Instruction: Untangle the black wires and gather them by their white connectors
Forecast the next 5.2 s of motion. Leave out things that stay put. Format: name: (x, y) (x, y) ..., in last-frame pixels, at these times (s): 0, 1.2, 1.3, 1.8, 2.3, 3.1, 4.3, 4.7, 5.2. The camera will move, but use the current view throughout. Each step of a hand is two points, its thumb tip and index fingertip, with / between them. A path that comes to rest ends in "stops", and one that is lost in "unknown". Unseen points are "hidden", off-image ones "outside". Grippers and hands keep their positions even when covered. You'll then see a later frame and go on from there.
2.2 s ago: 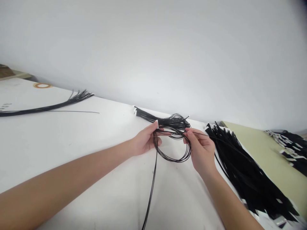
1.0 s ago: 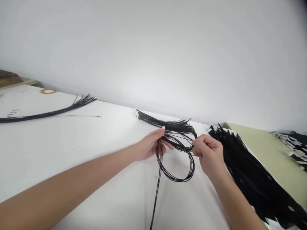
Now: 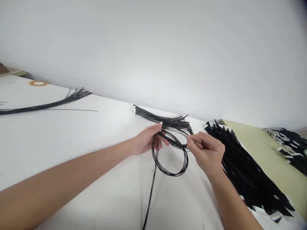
looped black wire bundle with white connector: (171, 145) (170, 144) (170, 144) (170, 144) (170, 149) (170, 152) (169, 155) stops
left hand: (162, 123)/(163, 134) (162, 122)/(163, 134) (162, 122)/(164, 134) (163, 122)/(164, 134) (166, 126)/(165, 138) (167, 129)/(165, 142) (167, 132)/(167, 145) stops
right hand: (189, 141)/(190, 145) (187, 141)/(187, 144) (187, 141)/(186, 143) (187, 139)/(185, 142) (182, 139)/(178, 136) (179, 142)/(175, 140) (175, 142)/(174, 143) stops

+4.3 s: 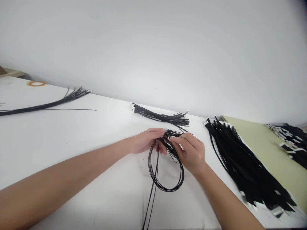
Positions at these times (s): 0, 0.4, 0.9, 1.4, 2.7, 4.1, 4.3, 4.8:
looped black wire bundle with white connector: (168, 153) (167, 153) (167, 154) (167, 154) (166, 153) (171, 133) (171, 134) (173, 138)
left hand: (165, 130)/(166, 143) (166, 130)/(166, 143) (166, 130)/(166, 143) (166, 131)/(166, 142) (166, 131)/(166, 142) (156, 117)/(160, 127) (157, 118)/(161, 128) (160, 121)/(161, 130)
right hand: (174, 140)/(172, 141) (173, 141)/(172, 141) (172, 141)/(172, 142) (171, 141)/(171, 141) (170, 141)/(168, 140) (175, 139)/(186, 140) (164, 146)/(169, 150) (162, 146)/(165, 150)

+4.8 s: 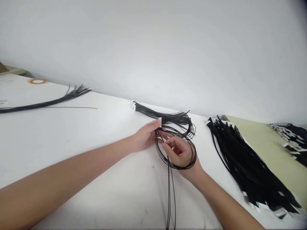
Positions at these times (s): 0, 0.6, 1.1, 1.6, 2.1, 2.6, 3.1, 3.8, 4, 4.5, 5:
looped black wire bundle with white connector: (176, 137) (174, 133) (174, 133) (175, 135) (175, 135) (175, 136) (175, 138) (173, 144) (174, 149) (173, 152) (176, 140)
left hand: (162, 120)/(163, 129) (159, 117)/(163, 127) (159, 117)/(162, 126) (161, 117)/(163, 128) (160, 117)/(163, 129) (161, 118)/(163, 129) (162, 119)/(164, 131) (166, 124)/(166, 136) (168, 128)/(168, 140) (169, 130)/(169, 142) (162, 119)/(166, 132)
right hand: (164, 146)/(167, 149) (172, 139)/(175, 137) (223, 125)/(216, 123) (229, 120)/(219, 122) (199, 126)/(204, 136) (193, 131)/(202, 140) (191, 132)/(201, 140) (181, 136)/(180, 135) (179, 136)/(178, 137) (177, 139)/(176, 140) (179, 135)/(183, 134)

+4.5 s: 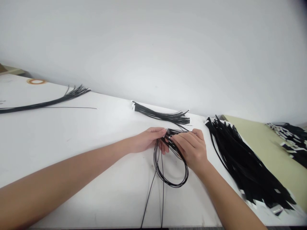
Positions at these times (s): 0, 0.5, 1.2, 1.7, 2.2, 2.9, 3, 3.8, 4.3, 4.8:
looped black wire bundle with white connector: (172, 151) (174, 140) (172, 128) (171, 126) (173, 133) (174, 139) (174, 141) (174, 143) stops
left hand: (167, 130)/(167, 141) (161, 120)/(164, 132) (154, 114)/(159, 124) (154, 115)/(159, 123) (159, 119)/(162, 128) (162, 122)/(164, 132) (163, 122)/(164, 133) (164, 124)/(164, 135) stops
right hand: (175, 139)/(174, 140) (178, 134)/(181, 134) (167, 148)/(165, 144) (183, 135)/(183, 132) (236, 116)/(226, 118) (187, 133)/(187, 136) (186, 134)/(187, 137) (186, 136)/(187, 139) (186, 137)/(187, 140) (185, 135)/(185, 137)

